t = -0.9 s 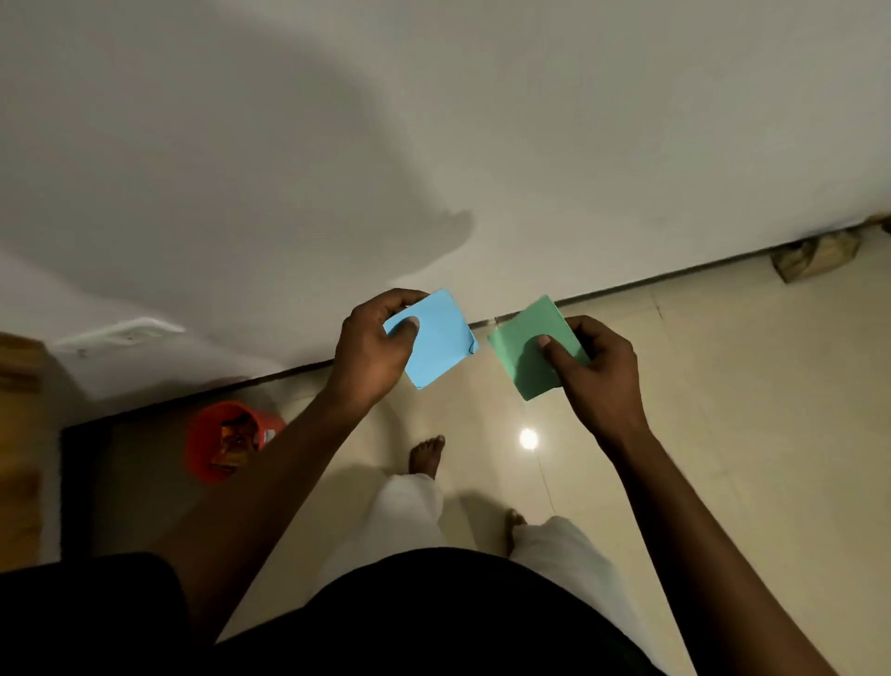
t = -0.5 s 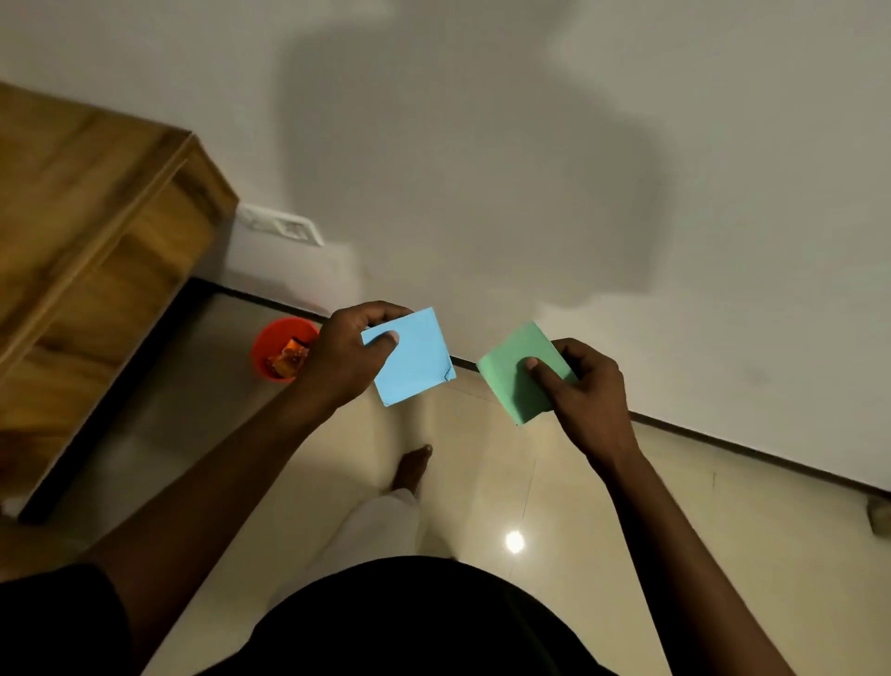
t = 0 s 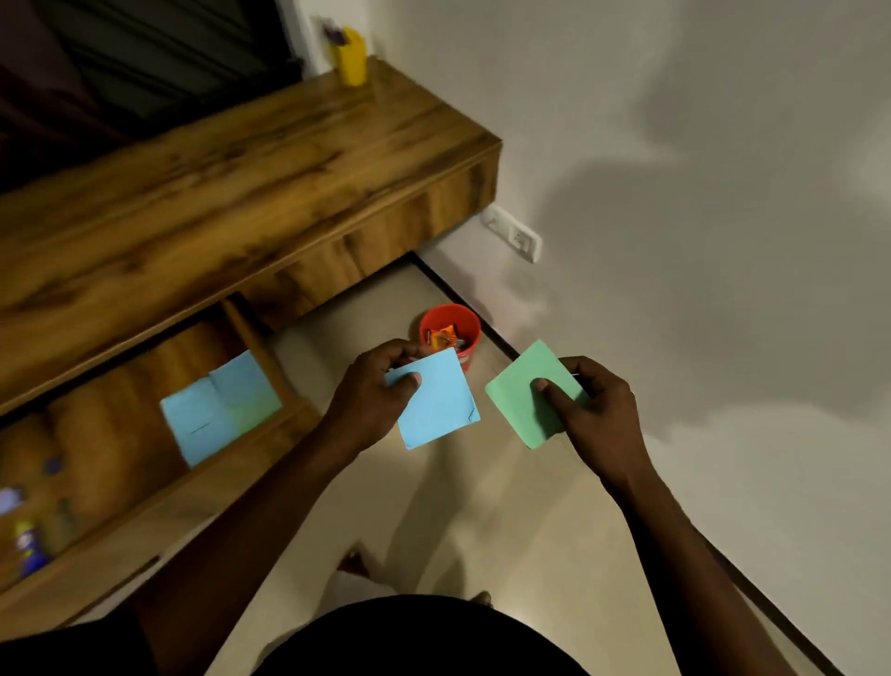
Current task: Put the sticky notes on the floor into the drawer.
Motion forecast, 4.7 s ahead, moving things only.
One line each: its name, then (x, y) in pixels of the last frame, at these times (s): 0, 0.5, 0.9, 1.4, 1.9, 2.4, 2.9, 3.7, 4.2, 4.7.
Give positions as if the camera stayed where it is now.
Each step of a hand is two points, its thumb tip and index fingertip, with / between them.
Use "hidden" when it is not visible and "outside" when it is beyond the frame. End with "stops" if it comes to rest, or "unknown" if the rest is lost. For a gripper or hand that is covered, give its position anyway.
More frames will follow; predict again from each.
blue sticky note pad: (434, 399) (100, 469) (26, 472) (120, 473) (154, 478) (148, 478) (146, 477) (108, 482) stops
green sticky note pad: (535, 394) (224, 402) (109, 394) (116, 386) (123, 400) (122, 429) (135, 437) (114, 435) stops
left hand: (417, 375)/(427, 358) (91, 445)/(85, 433) (13, 459)/(10, 446) (101, 471)/(111, 452) (134, 473)/(139, 457) (122, 477)/(107, 461) (119, 477)/(110, 462) (64, 508)/(59, 490) outside outside
right hand: (546, 381)/(547, 375) (226, 387)/(229, 382) (106, 378)/(108, 373) (108, 370)/(112, 368) (115, 389)/(119, 380) (114, 417)/(108, 414) (137, 430)/(120, 414) (95, 463)/(107, 444) (149, 516)/(141, 498) (174, 487)/(162, 485)

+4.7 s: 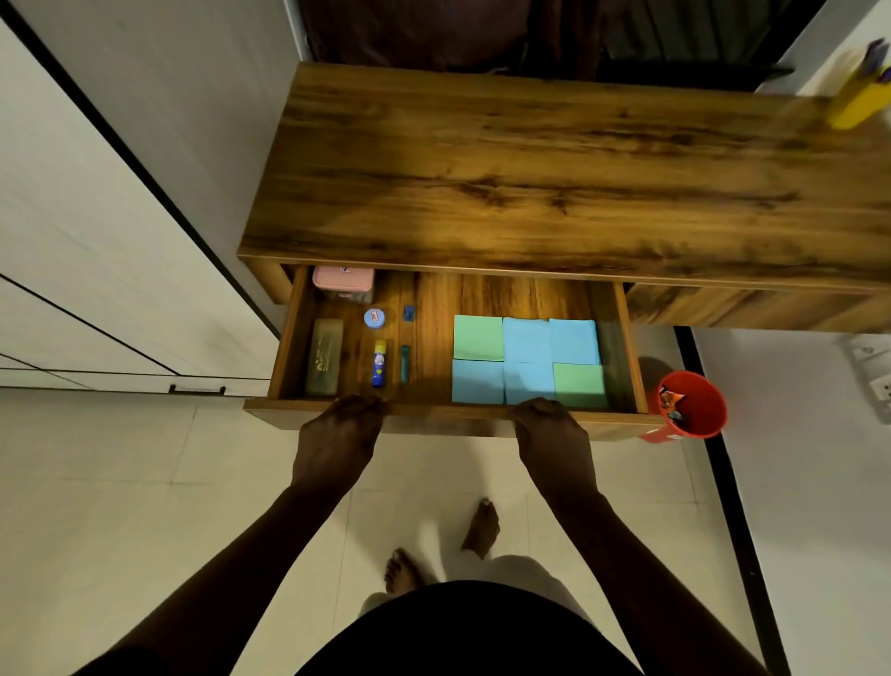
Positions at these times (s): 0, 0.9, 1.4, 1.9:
wooden drawer: (452, 418) (464, 314) (464, 292) (456, 283)
left hand: (381, 425)/(383, 413) (398, 305)/(396, 251) (401, 272)/(397, 248) (392, 271)/(389, 262)
right hand: (526, 433)/(516, 423) (521, 305)/(510, 279) (518, 281)/(516, 258) (524, 268)/(518, 259)

